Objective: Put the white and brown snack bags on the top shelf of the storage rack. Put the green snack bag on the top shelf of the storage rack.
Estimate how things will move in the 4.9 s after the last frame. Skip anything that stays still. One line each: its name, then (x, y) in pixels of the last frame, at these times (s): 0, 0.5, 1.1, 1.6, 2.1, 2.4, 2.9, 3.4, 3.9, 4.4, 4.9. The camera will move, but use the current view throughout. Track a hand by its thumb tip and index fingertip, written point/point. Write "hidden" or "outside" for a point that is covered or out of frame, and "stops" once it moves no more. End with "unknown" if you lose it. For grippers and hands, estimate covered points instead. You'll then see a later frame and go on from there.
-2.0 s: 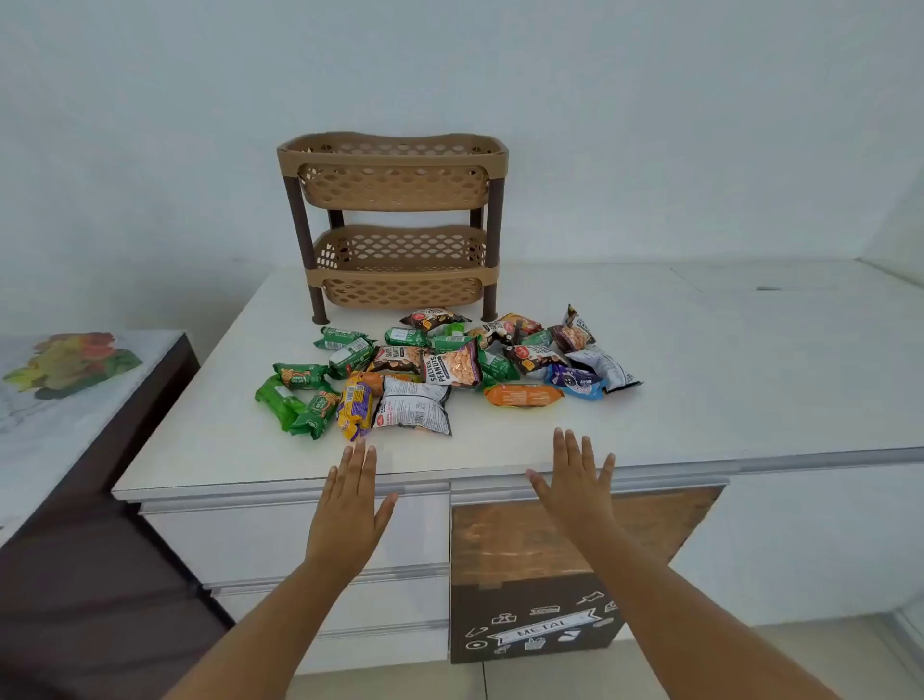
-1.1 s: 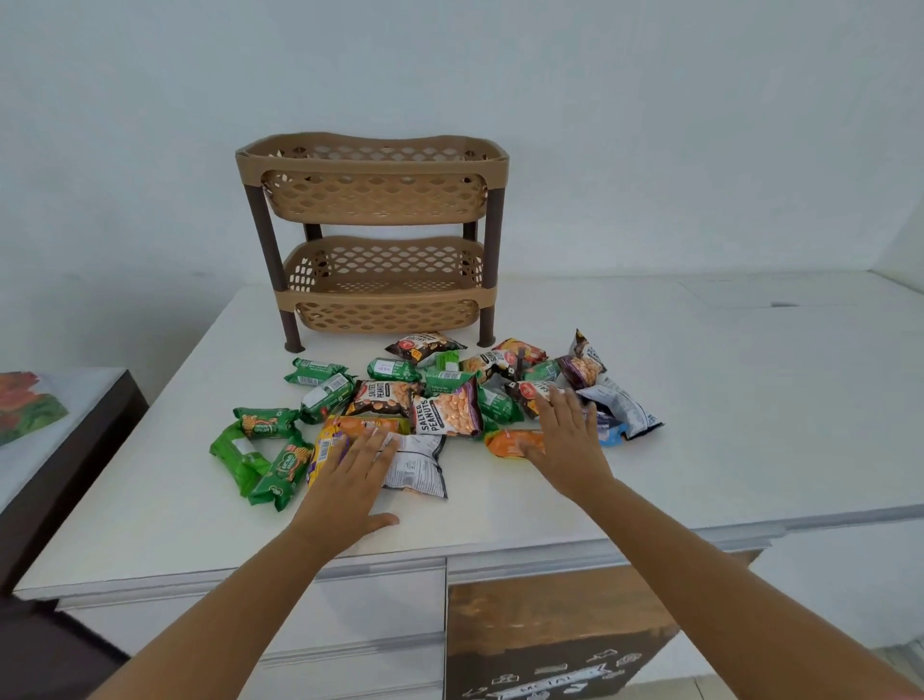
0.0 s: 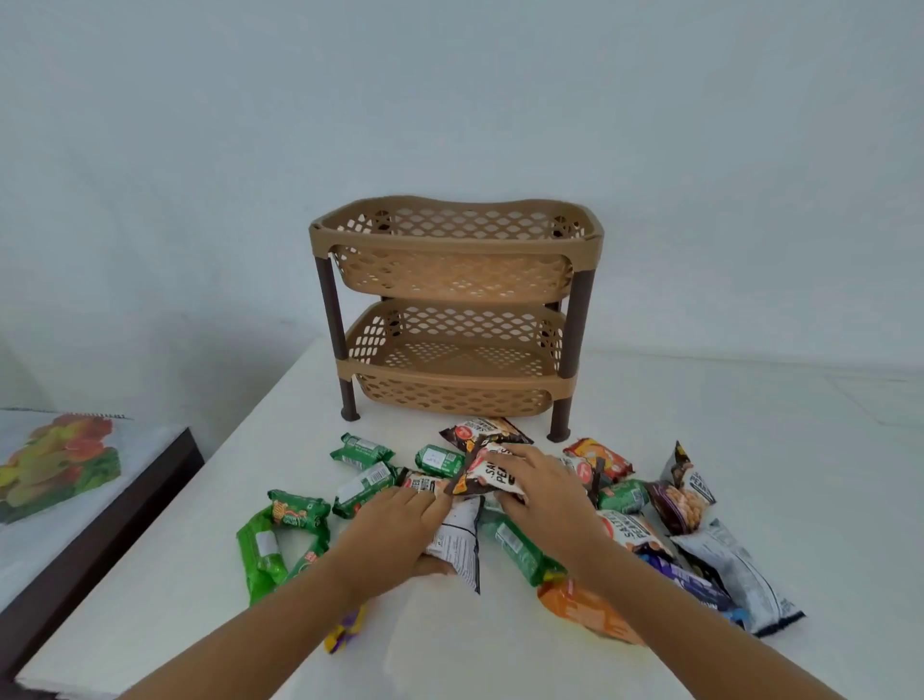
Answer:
white-backed peanut bag: (450, 537) (378, 338) (372, 194) (420, 208) (421, 243) (425, 251) (411, 243) stops
brown salted peanuts bag: (488, 471) (475, 305) (481, 178) (479, 195) (462, 231) (452, 250) (473, 247) stops
green biscuit packet: (502, 493) (502, 493) (502, 493) (502, 493) (502, 493) (502, 493) (502, 493) (502, 493) (502, 493) (524, 469) (555, 448)
left hand: (453, 594)/(439, 530) (384, 362)/(369, 319) (381, 222)/(359, 177) (430, 228)/(420, 203) (421, 258)/(429, 225) (425, 274)/(429, 235) (438, 193)/(432, 156) (407, 353)/(406, 296) (426, 532)/(433, 477) (510, 571)/(519, 509) (506, 542)/(508, 493)
right hand: (497, 486)/(483, 448) (484, 319)/(481, 279) (495, 195)/(489, 159) (492, 203)/(474, 182) (472, 236)/(456, 221) (453, 265)/(455, 243) (461, 184)/(461, 155) (498, 346)/(494, 305) (494, 510)/(487, 460) (519, 479)/(524, 436) (548, 463)/(554, 411)

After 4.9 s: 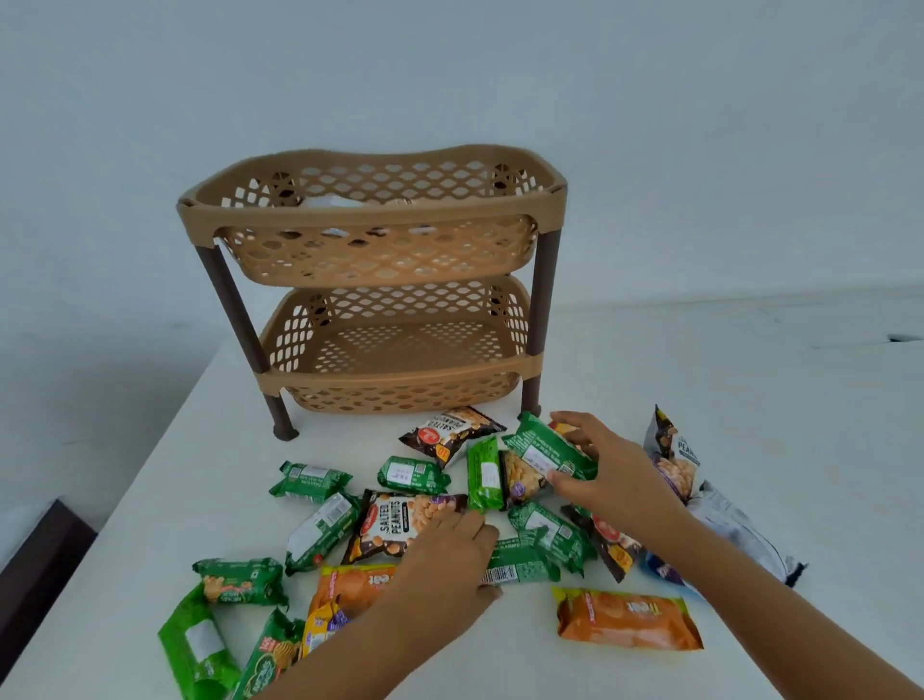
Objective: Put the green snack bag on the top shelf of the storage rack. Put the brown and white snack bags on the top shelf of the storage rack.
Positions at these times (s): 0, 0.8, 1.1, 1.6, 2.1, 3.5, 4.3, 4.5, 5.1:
green biscuit packet: (549, 450) (525, 119) (493, 170) (499, 224) (494, 213) stops
green biscuit packet: (517, 560) (397, 126) (439, 165) (459, 217) stops
brown salted peanuts bag: (523, 476) (523, 476) (523, 476) (523, 476) (523, 476) (523, 476) (564, 462) (563, 464) (500, 351)
white-backed peanut bag: (744, 534) (744, 534) (744, 534) (744, 534) (744, 534) (711, 521) (701, 527) (699, 528) (735, 411)
left hand: (506, 567)/(497, 506) (423, 132)/(404, 153) (459, 173)/(421, 186) (477, 215)/(445, 217) (488, 123)/(467, 112) (551, 554)/(556, 493) (563, 493)/(560, 428) (558, 485)/(555, 424) (507, 385)/(476, 322)
right hand: (544, 471)/(543, 410) (508, 114)/(547, 74) (475, 168)/(503, 140) (481, 206)/(495, 201) (499, 100)/(496, 85) (699, 522)/(708, 491) (689, 526)/(702, 488) (685, 530)/(701, 489) (720, 380)/(707, 368)

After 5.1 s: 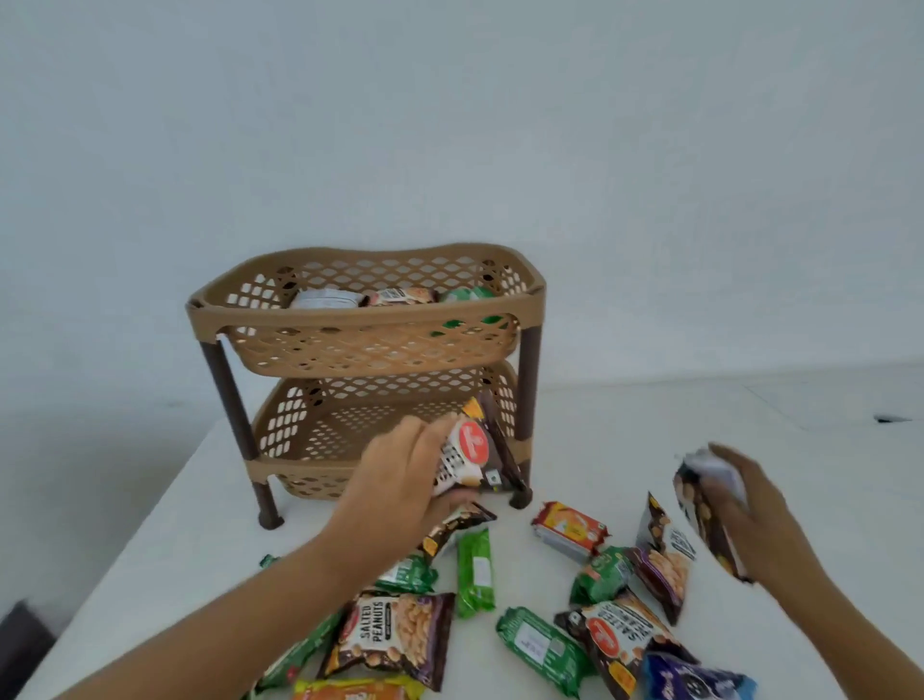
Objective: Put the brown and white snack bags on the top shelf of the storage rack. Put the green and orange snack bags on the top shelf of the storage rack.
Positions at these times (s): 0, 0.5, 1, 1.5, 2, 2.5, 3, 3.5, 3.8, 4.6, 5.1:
brown salted peanuts bag: (474, 452) (279, 200) (282, 287) (284, 348) (284, 348) (284, 348) hidden hidden hidden hidden hidden
white-backed peanut bag: (713, 505) (379, 202) (348, 303) (348, 341) stops
green biscuit packet: (544, 648) (544, 648) (544, 648) (544, 648) (544, 648) (561, 652) (504, 618) (407, 296) (413, 248) (399, 347) (423, 339)
orange biscuit packet: outside outside outside outside outside outside (596, 683) (563, 318) (477, 212) (470, 348) (463, 325)
left hand: (482, 484)/(454, 417) (296, 222)/(248, 195) (299, 315)/(288, 306) (319, 289)/(299, 279) (377, 562)/(382, 533) outside/(545, 668) (502, 636)/(487, 592) (420, 311)/(394, 276) (419, 262)/(387, 254) (405, 311)/(397, 309) (422, 253)/(420, 239)
right hand: (697, 472)/(682, 459) (376, 191)/(360, 192) (355, 296)/(366, 290) (335, 284)/(354, 277) (482, 479)/(467, 443) outside/(570, 683) outside/(573, 653) (526, 332)/(536, 281) (456, 211)/(480, 193) (464, 308)/(473, 305) (467, 275)/(468, 248)

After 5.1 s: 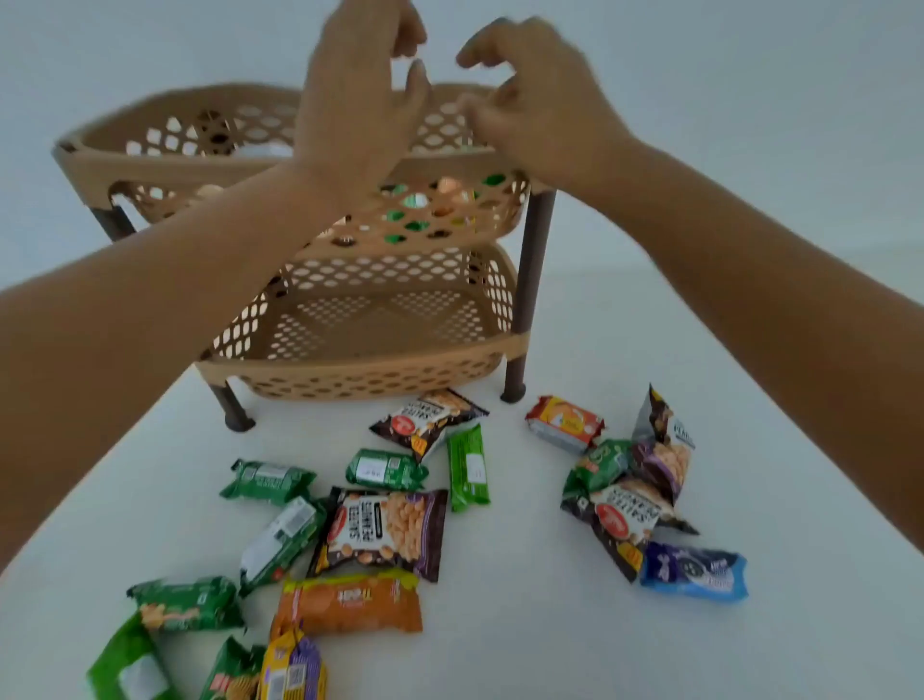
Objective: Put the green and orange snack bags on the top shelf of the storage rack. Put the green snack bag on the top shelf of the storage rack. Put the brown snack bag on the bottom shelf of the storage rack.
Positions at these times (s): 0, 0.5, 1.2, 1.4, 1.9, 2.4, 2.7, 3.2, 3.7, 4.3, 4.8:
green biscuit packet: (385, 469) (398, 471) (408, 470) (404, 470) (312, 134) (371, 123) (392, 177) hidden hidden hidden hidden
lime green snack packet: (468, 466) (468, 466) (463, 472) (474, 485) (526, 213) (428, 15) (381, 117) (401, 169) (355, 194) stops
left hand: (405, 60)/(400, 39) (399, 459)/(373, 427) (393, 485)/(390, 444) (393, 483)/(386, 442) (289, 170)/(282, 81) (384, 148)/(339, 143) (382, 186)/(351, 189) (356, 190)/(354, 174) (383, 99)/(362, 38) (481, 442)/(469, 413) (627, 541)/(585, 471)
right hand: (472, 103)/(472, 60) (485, 464)/(476, 431) (453, 473)/(459, 446) (463, 482)/(474, 455) (536, 259)/(539, 129) (423, 50)/outside (397, 144)/(364, 88) (379, 186)/(363, 163) (389, 39)/(364, 4) (633, 437)/(616, 403) (629, 454)/(655, 414)

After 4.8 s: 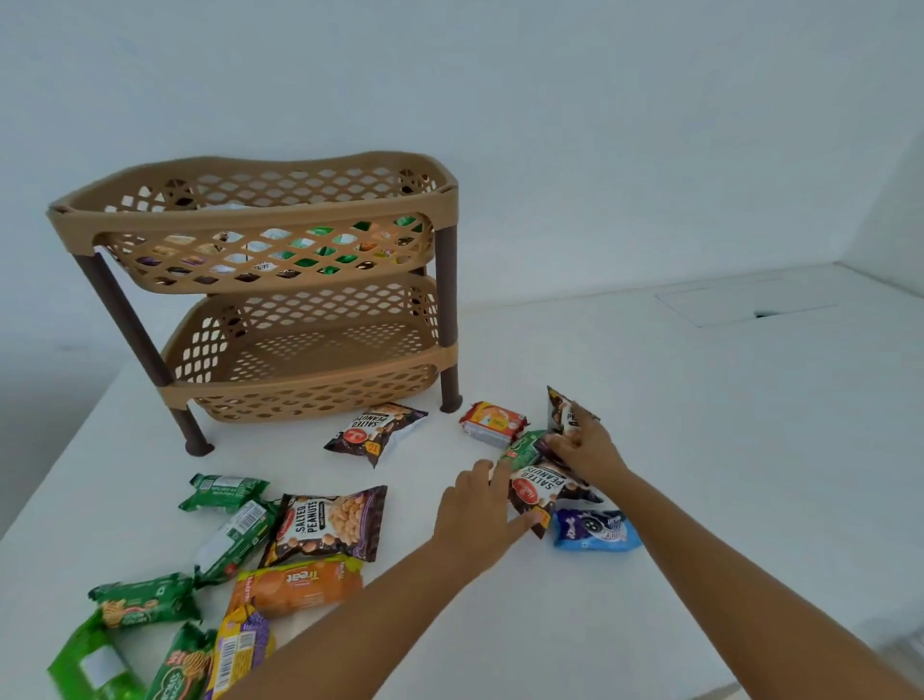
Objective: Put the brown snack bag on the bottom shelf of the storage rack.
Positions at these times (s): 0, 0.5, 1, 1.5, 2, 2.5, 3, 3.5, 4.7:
brown salted peanuts bag: (543, 488) (553, 493) (545, 504) (534, 510) (440, 466) (296, 377) (283, 329) (286, 344) (269, 345)
brown salted peanuts bag: (567, 419) (567, 424) (566, 428) (563, 433) (563, 426) (384, 363) (357, 318) (340, 332) (337, 330)
left hand: (538, 507)/(505, 456) (551, 502)/(517, 466) (552, 519)/(503, 478) (532, 524)/(495, 489) (436, 483)/(405, 451) (289, 387)/(255, 382) (276, 326)/(250, 315) (272, 362)/(267, 325) (266, 570)/(283, 531)
right hand: (543, 440)/(566, 408) (550, 454)/(562, 413) (550, 459)/(563, 415) (558, 467)/(560, 421) (549, 435)/(559, 399) (385, 385)/(379, 333) (364, 331)/(364, 295) (345, 328)/(331, 310) (320, 545)/(305, 493)

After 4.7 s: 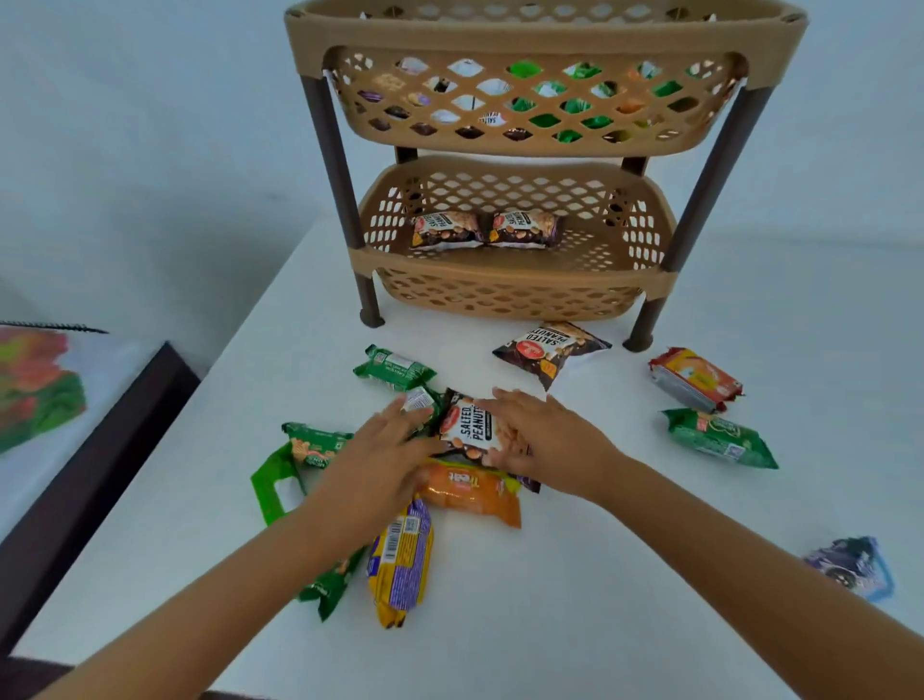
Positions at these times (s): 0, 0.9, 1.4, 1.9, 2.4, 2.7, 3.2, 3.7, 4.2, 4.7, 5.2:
brown salted peanuts bag: (484, 434) (556, 433) (570, 436) (561, 445) (615, 439) (636, 352) (562, 215) (582, 213) (578, 242) (568, 224) (568, 224)
brown salted peanuts bag: (550, 348) (550, 348) (571, 342) (564, 353) (552, 364) (542, 305) (457, 194) (442, 232) (438, 256) (435, 252) (430, 244)
left hand: (430, 462)/(449, 428) (514, 406)/(520, 375) (581, 359)/(576, 322) (573, 380)/(585, 349) (554, 374)/(571, 353) (534, 324)/(557, 294) (456, 208)/(468, 177) (442, 236)/(452, 218) (441, 285)/(441, 243) (471, 232)/(467, 186) (426, 466)/(417, 411)
right hand: (483, 456)/(473, 396) (561, 464)/(579, 413) (589, 465)/(595, 418) (562, 471)/(580, 419) (609, 455)/(618, 419) (618, 357)/(628, 328) (559, 215)/(573, 200) (589, 217)/(608, 204) (536, 239)/(571, 215) (530, 213)/(548, 172) (535, 462)/(533, 411)

